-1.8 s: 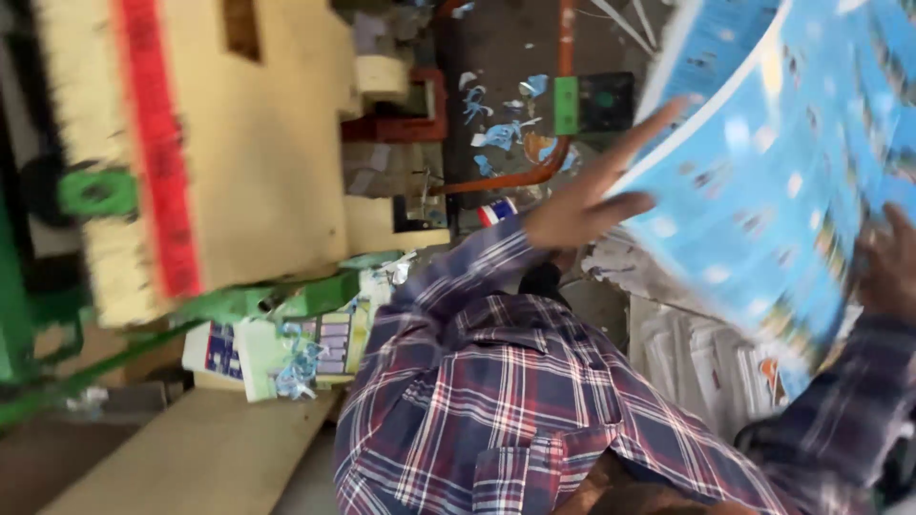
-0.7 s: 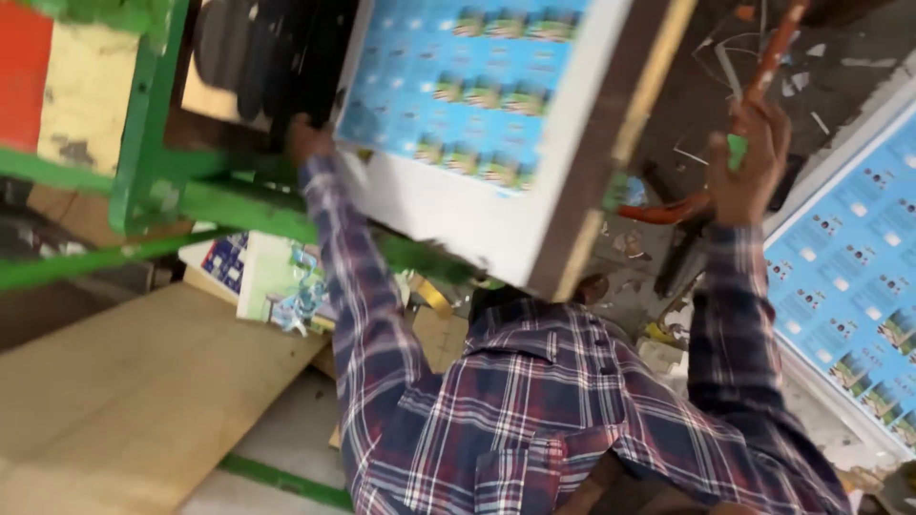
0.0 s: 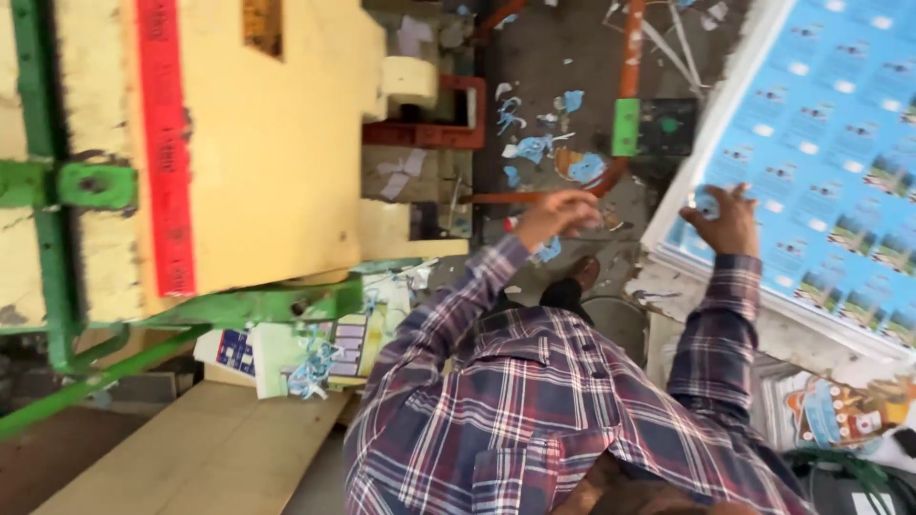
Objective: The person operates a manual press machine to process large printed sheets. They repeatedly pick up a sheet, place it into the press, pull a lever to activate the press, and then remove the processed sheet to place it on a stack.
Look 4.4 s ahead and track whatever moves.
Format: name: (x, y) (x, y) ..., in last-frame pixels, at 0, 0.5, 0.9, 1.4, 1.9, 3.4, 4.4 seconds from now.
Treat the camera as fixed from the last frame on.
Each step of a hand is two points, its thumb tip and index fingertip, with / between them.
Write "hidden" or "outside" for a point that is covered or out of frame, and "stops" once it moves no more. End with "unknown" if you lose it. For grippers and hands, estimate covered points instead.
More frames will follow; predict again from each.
blue printed sheet: (830, 164) (877, 152) (603, 167) (395, 101) (284, 102) (284, 102) hidden
blue printed sheet: hidden (790, 182) (790, 182) (790, 182) (790, 182) (506, 147) hidden
left hand: (586, 208)/(595, 202) (767, 205)/(784, 140) (433, 224)/(432, 186) (304, 159)/(285, 161) (256, 227)/(247, 207) (310, 201)/(313, 182) (247, 280)/(249, 249)
right hand: (679, 210)/(709, 184) (879, 231)/(903, 215) (787, 183)/(805, 138) (517, 30)/outside (674, 197)/(735, 169) (671, 110)/(684, 66) (634, 227)/(692, 194)

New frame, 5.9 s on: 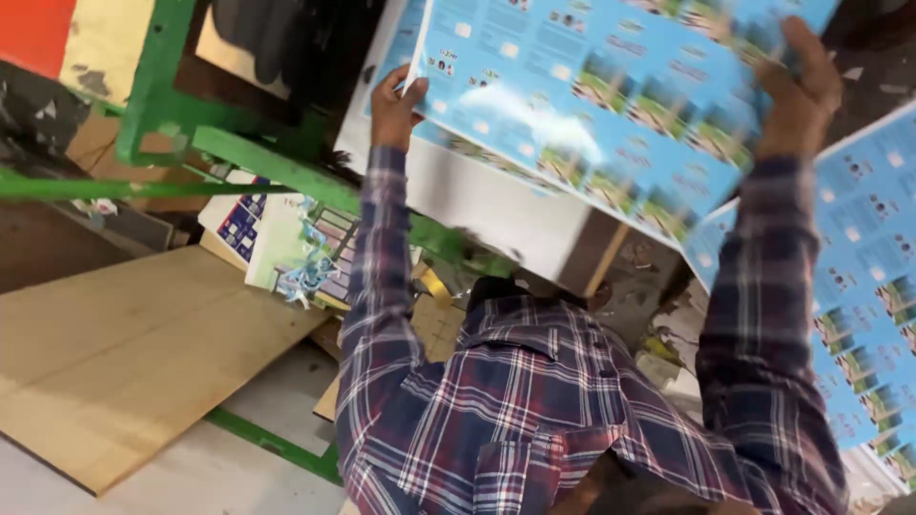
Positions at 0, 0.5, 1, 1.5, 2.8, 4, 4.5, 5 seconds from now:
blue printed sheet: (601, 100) (521, 92) hidden hidden hidden hidden hidden hidden
blue printed sheet: (852, 272) (852, 272) (906, 304) outside (545, 75) hidden (440, 61) hidden
blue printed sheet: hidden hidden hidden hidden (880, 277) outside (742, 217) (556, 76)
left hand: (426, 85)/(419, 66) (384, 99)/(368, 87) (620, 230)/(634, 212) (805, 259)/(818, 238) (400, 86)/(389, 79) (816, 321)/(822, 302) (544, 204)/(554, 175) (424, 89)/(408, 87)
right hand: (764, 79)/(795, 31) (729, 161)/(772, 128) (726, 267)/(781, 241) (827, 362)/(869, 352) (784, 56)/(801, 22) (872, 350)/(874, 340) (818, 310)/(858, 279) (686, 74)/(711, 41)

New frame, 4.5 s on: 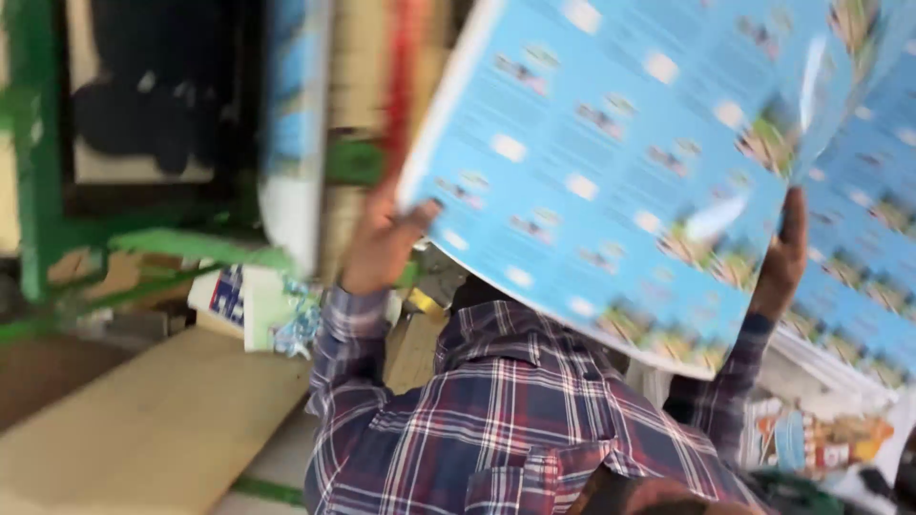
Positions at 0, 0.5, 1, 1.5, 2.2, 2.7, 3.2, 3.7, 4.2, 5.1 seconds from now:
blue printed sheet: (630, 164) (441, 68) (328, 75) hidden hidden hidden hidden hidden hidden hidden
blue printed sheet: (859, 243) (859, 243) (859, 243) (859, 243) (756, 228) (519, 84) (415, 98) hidden hidden (712, 47)
blue printed sheet: hidden hidden hidden hidden (841, 229) (841, 229) (841, 229) (841, 229) (882, 238) (511, 116)
left hand: (441, 200)/(447, 168) (341, 111)/(325, 113) (263, 155)/(251, 135) (621, 213)/(630, 208) (636, 268)/(654, 199) (334, 109)/(324, 97) (278, 126)/(265, 125) (489, 216)/(499, 198) (753, 265)/(754, 254) (343, 142)/(335, 128)
right hand: (770, 233)/(801, 192) (578, 32)/outside (728, 205)/(801, 194) (720, 250)/(775, 218) (849, 325)/(882, 292) (640, 26)/outside (620, 102)/(625, 67) (712, 253)/(797, 242) (810, 269)/(815, 255) (623, 91)/(633, 49)

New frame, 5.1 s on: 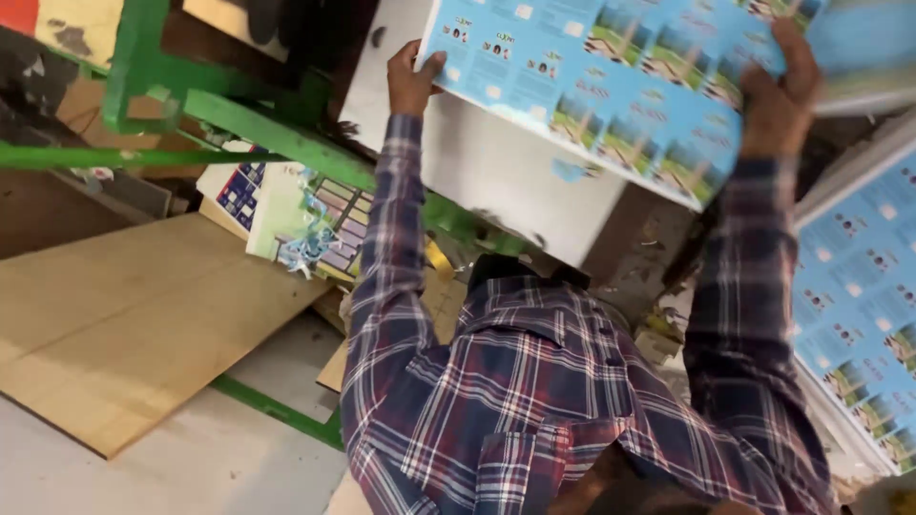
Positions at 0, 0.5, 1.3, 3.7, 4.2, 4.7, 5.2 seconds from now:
blue printed sheet: (608, 79) (490, 63) hidden hidden hidden hidden hidden
blue printed sheet: (862, 300) (862, 300) outside hidden hidden (768, 52) (768, 52)
long green press lever: (114, 157) (114, 157) (114, 157) hidden hidden hidden (159, 224)
left hand: (441, 57)/(434, 40) (358, 62)/(332, 48) (734, 255)/(743, 251) unknown
right hand: (750, 77)/(779, 33) (718, 110)/(743, 76) (784, 289)/(817, 273) (809, 313)/(835, 307) (809, 309)/(834, 301) (811, 307)/(837, 298) (813, 301)/(842, 292)

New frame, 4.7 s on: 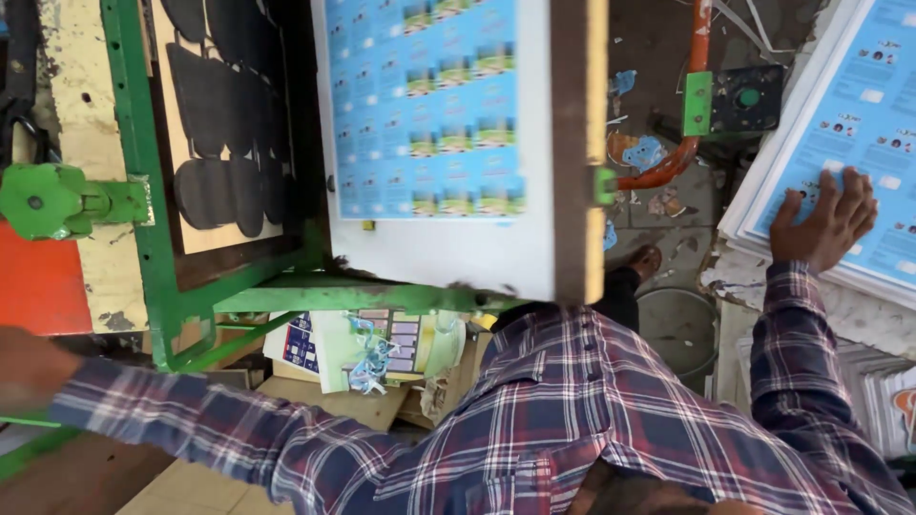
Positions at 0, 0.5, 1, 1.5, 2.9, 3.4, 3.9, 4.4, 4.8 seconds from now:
right hand: (799, 206)/(818, 186) (796, 201)/(819, 178) (671, 201)/(665, 168) (638, 199)/(635, 174) (653, 193)/(651, 162) stops

